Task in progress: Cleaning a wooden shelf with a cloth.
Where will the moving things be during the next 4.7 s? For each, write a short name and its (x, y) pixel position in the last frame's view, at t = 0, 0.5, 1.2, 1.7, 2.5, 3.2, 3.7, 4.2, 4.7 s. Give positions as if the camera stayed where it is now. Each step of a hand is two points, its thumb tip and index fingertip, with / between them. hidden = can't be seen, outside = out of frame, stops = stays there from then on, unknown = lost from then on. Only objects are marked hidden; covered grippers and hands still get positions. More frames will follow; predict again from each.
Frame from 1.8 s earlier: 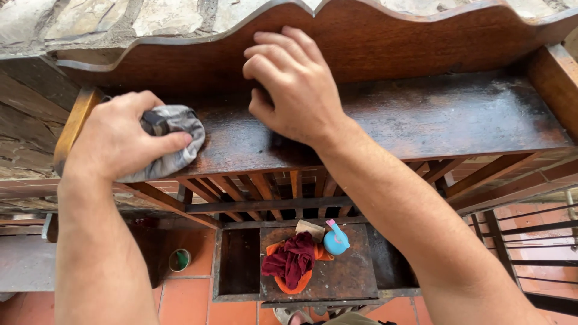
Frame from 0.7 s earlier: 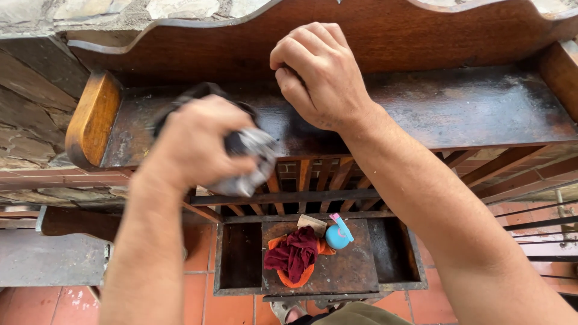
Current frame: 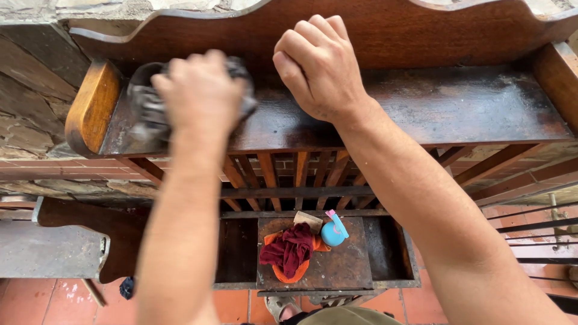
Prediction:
grey camouflage-pattern cloth: (185, 101) (198, 92) (270, 252) (279, 256) (258, 269) (246, 258) (262, 251) (265, 246) (269, 246)
left hand: (241, 82)/(213, 70) (216, 51)/(201, 52) (237, 229)/(236, 214) (253, 261)/(245, 254) (227, 244)/(232, 238) (183, 247)/(197, 227) (252, 271)/(230, 237) (229, 280)/(223, 246) (222, 262)/(217, 247)
right hand: (281, 52)/(288, 60) (282, 53)/(293, 63) (308, 223)/(295, 215) (306, 239)/(301, 225) (272, 256)/(272, 245) (287, 244)/(261, 255) (272, 233)/(258, 236) (297, 224)/(297, 219) (305, 243)/(343, 231)

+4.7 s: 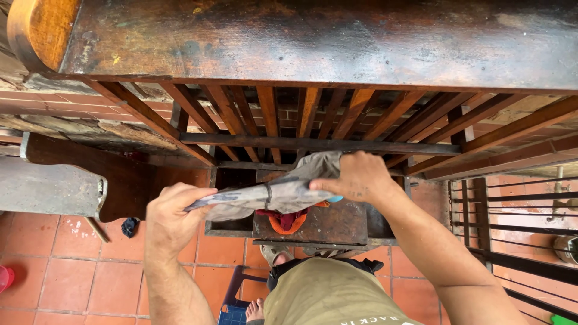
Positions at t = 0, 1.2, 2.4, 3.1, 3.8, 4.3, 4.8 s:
grey camouflage-pattern cloth: (271, 192) (258, 189) (270, 212) (268, 198) (268, 184) (271, 189) (261, 194)
left hand: (217, 204)/(212, 188) (233, 183)/(222, 179) (243, 200)/(250, 196) (232, 198)/(235, 191) (259, 204)/(226, 163) (265, 216)/(261, 182) (258, 208)/(253, 191)
right hand: (312, 192)/(355, 183) (282, 192)/(282, 202) (286, 212)/(276, 196) (279, 196)/(278, 178) (286, 168)/(279, 162) (282, 181)/(274, 156) (291, 201)/(287, 183)

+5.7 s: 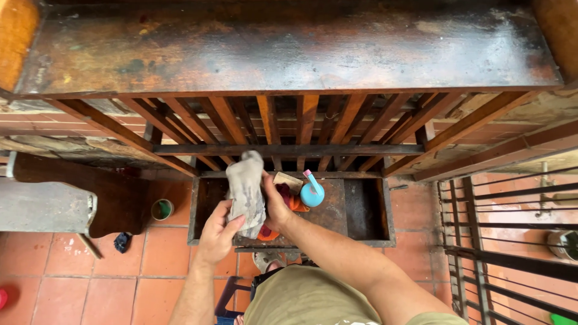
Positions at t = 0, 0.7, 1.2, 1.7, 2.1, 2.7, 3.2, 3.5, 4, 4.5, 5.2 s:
grey camouflage-pattern cloth: (247, 195) (236, 209) (226, 196) (150, 186) (82, 34) (57, 48) (42, 50) (75, 21) (118, 39) (146, 57) (68, 39)
left hand: (243, 217)/(244, 203) (226, 205)/(229, 192) (221, 212)/(214, 186) (154, 190)/(125, 164) (71, 68)/(63, 25) (92, 60)/(75, 41) (75, 54)/(62, 50) (133, 32)/(91, 20) (162, 55)/(141, 35) (178, 78)/(168, 56) (103, 59)/(96, 37)
right hand: (274, 176)/(248, 172) (241, 219)/(235, 188) (248, 192)/(250, 167) (201, 181)/(207, 152) (167, 55)/outside outside outside outside outside outside outside

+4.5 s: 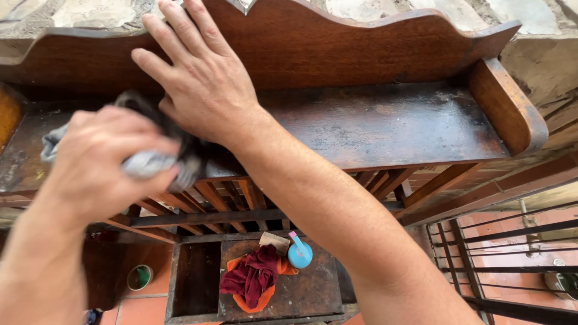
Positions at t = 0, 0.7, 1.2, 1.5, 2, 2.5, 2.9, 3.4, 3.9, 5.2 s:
grey camouflage-pattern cloth: (131, 149) (55, 139) (68, 135) outside (36, 130) (82, 140) (101, 141) (103, 144) (117, 140) (146, 151)
left hand: (161, 164)/(152, 145) (89, 153)/(83, 132) (91, 150)/(85, 131) (55, 117)/(19, 120) (84, 132)/(47, 121) (121, 145)/(108, 128) (151, 161)/(139, 133) (149, 162)/(136, 148) (166, 158)/(155, 141) (183, 172)/(175, 147)
right hand: (169, 94)/(139, 48) (179, 88)/(149, 60) (179, 84)/(152, 61) (182, 86)/(157, 67) (180, 90)/(159, 68) (177, 88)/(151, 63) (170, 105)/(149, 84) (171, 98)/(159, 84) (165, 84)/(160, 70) (146, 91)/(171, 88)

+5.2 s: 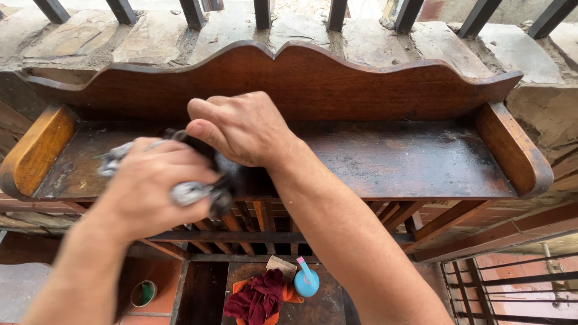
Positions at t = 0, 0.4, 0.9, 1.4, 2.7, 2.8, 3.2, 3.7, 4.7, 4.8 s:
grey camouflage-pattern cloth: (176, 173) (145, 145) (185, 138) (196, 140) (191, 143) (204, 144) (201, 137) (216, 143) (198, 137) (220, 142)
left hand: (205, 194)/(201, 171) (203, 149)/(190, 134) (239, 155)/(220, 140) (249, 165)/(236, 146) (254, 159)/(237, 143) (262, 154)/(247, 144) (266, 155)/(253, 146) (279, 170)/(265, 155) (259, 143)/(242, 132) (273, 154)/(257, 143)
right hand: (187, 126)/(205, 121) (218, 137)/(234, 123) (231, 115)/(246, 119) (234, 120)/(250, 125) (241, 114)/(247, 111) (241, 112)/(243, 100) (234, 121)/(256, 124) (245, 111)/(261, 121) (271, 135)/(289, 141) (273, 131)/(289, 140)

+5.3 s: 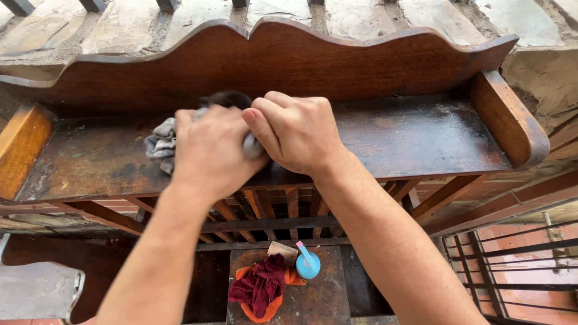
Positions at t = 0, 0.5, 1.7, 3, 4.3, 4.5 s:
grey camouflage-pattern cloth: (201, 135) (205, 137) (216, 153) (219, 140) (227, 132) (263, 152)
left hand: (260, 149)/(244, 136) (255, 145)/(252, 132) (242, 178)/(247, 158) (265, 153)/(255, 138) (277, 119)/(266, 118) (294, 167)/(287, 155)
right hand: (247, 109)/(263, 121) (247, 114)/(263, 124) (300, 120)/(296, 130) (319, 110)/(316, 134) (324, 99)/(314, 125) (325, 99)/(318, 125)

